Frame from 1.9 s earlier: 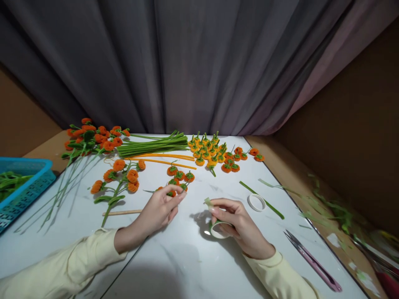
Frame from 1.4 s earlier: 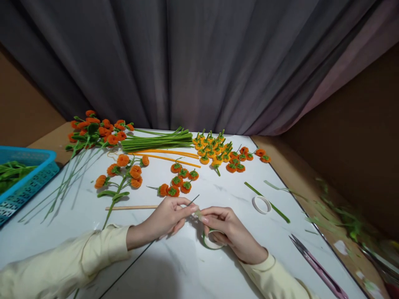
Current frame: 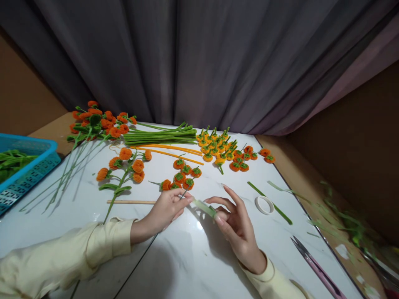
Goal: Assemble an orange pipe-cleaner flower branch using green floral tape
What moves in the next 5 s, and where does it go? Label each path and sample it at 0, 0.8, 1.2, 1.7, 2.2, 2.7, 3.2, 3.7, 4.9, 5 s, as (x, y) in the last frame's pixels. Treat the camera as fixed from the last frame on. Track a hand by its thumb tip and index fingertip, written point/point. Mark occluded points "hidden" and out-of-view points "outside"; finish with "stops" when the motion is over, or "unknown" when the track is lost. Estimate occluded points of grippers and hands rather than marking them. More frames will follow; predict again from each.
left hand: (198, 195)/(191, 201) (194, 190)/(187, 197) (194, 191)/(187, 198) (193, 190)/(187, 198) (191, 190)/(186, 198) (192, 191)/(182, 198) (191, 191)/(182, 200) (194, 195)/(187, 203) (199, 201)/(193, 207) (199, 201)/(194, 206)
right hand: (220, 213)/(223, 187) (215, 212)/(216, 198) (217, 214)/(216, 198) (222, 218)/(205, 202) (212, 215)/(209, 195) (219, 204)/(215, 189) (218, 205)/(217, 190) (218, 205)/(216, 193) (214, 211)/(208, 203) (214, 212)/(208, 203)

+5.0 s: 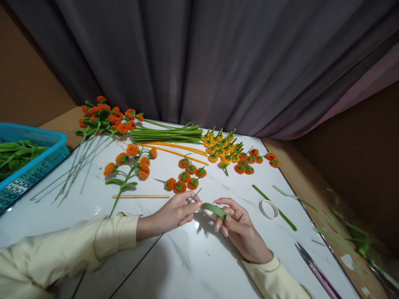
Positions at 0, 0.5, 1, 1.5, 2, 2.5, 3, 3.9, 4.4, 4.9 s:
green floral tape roll: (214, 211) (213, 212) (212, 215) (214, 218) (211, 219) (215, 229) (216, 236) (217, 221) (212, 222) (211, 222)
long green wire stem: (158, 240) (160, 239) (161, 239) (159, 241) (159, 243) (159, 246) (160, 247) (159, 264) stops
left hand: (205, 202)/(199, 206) (204, 199)/(198, 207) (207, 200)/(199, 207) (205, 200)/(195, 207) (205, 205)/(198, 211) (208, 211)/(200, 215) (210, 212)/(202, 218) (199, 219)/(207, 200) (198, 220)/(209, 201) (199, 220)/(209, 203)
right hand: (222, 213)/(214, 204) (219, 218)/(209, 200) (215, 207)/(204, 209) (218, 205)/(214, 220) (211, 228)/(212, 220) (208, 213)/(208, 222) (207, 217)/(204, 226) (216, 207)/(212, 214) (212, 207)/(207, 215) (211, 206)/(204, 211)

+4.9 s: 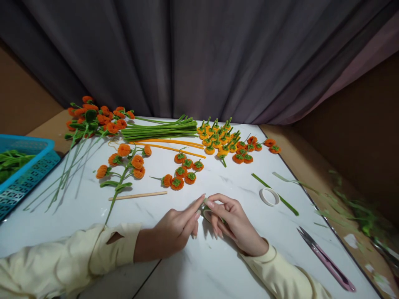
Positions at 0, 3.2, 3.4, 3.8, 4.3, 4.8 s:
right hand: (208, 200)/(202, 205) (207, 200)/(206, 202) (207, 200)/(207, 203) (207, 199)/(207, 203) (210, 198)/(209, 203) (209, 200)/(211, 207)

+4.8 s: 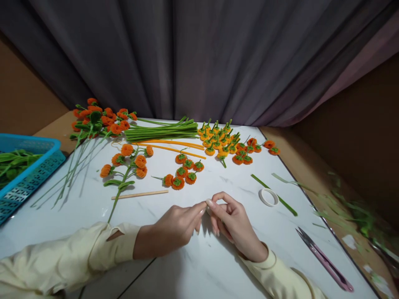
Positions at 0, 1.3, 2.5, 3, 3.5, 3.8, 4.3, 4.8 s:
green floral tape roll: (211, 212) (211, 210) hidden hidden hidden hidden hidden (206, 220)
left hand: (199, 213)/(210, 214) (200, 206)/(208, 207) (199, 207)/(205, 208) (201, 209)/(206, 209) (202, 210)/(204, 208) (201, 208)/(204, 207) (195, 211)/(208, 206) (196, 214)/(208, 205)
right hand: (209, 198)/(211, 206) (209, 199)/(212, 200) (208, 203)/(201, 195) (207, 202)/(199, 197) (207, 202)/(201, 199) (207, 202)/(203, 200) (208, 200)/(210, 201) (206, 202)/(206, 210)

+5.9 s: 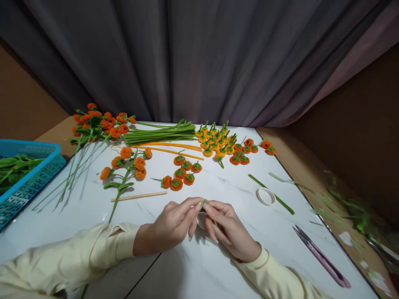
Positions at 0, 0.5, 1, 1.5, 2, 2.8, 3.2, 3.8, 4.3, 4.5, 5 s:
green floral tape roll: (204, 220) (205, 220) (206, 221) (203, 217) (207, 217) (211, 213) (206, 212) (211, 215) (218, 201) (221, 195) (217, 183)
long green wire stem: (159, 255) (161, 255) (162, 254) (168, 256) (163, 261) (156, 261) (154, 256) (159, 257) (162, 252) (167, 251) (154, 255)
left hand: (198, 208)/(210, 205) (202, 209)/(209, 194) unknown
right hand: (204, 202)/(195, 214) (206, 201)/(202, 215) (205, 202)/(201, 218) (204, 210)/(198, 223) (209, 201)/(200, 211) (210, 204)/(201, 213) (210, 202)/(205, 217) (212, 207)/(207, 225) (217, 191)/(216, 211) (223, 183)/(227, 208) (223, 174)/(208, 185)

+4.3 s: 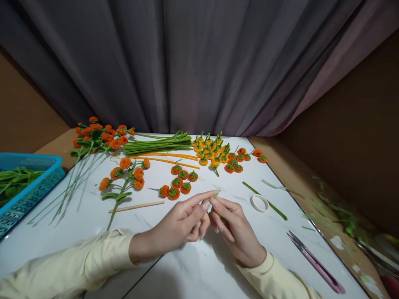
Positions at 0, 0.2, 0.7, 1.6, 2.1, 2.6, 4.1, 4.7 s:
green floral tape roll: (212, 207) (214, 201) (209, 190) (208, 186) (206, 184) (207, 189) (203, 188) (197, 200)
long green wire stem: (159, 259) (164, 257) (152, 258) (145, 261) (141, 263) (148, 262) (170, 235) (187, 233)
left hand: (212, 205)/(217, 191) (209, 210)/(215, 185) (201, 200)/(209, 183) (203, 201)/(204, 211) (205, 200)/(196, 209) (209, 205)/(204, 216) (201, 191)/(199, 205) (211, 182)/(196, 184)
right hand: (210, 198)/(211, 217) (215, 190)/(220, 214) (214, 181)/(202, 192) (229, 176)/(217, 183) (221, 173)/(211, 180) (233, 186)/(219, 195) (219, 181)/(211, 193) (206, 192)/(204, 205)

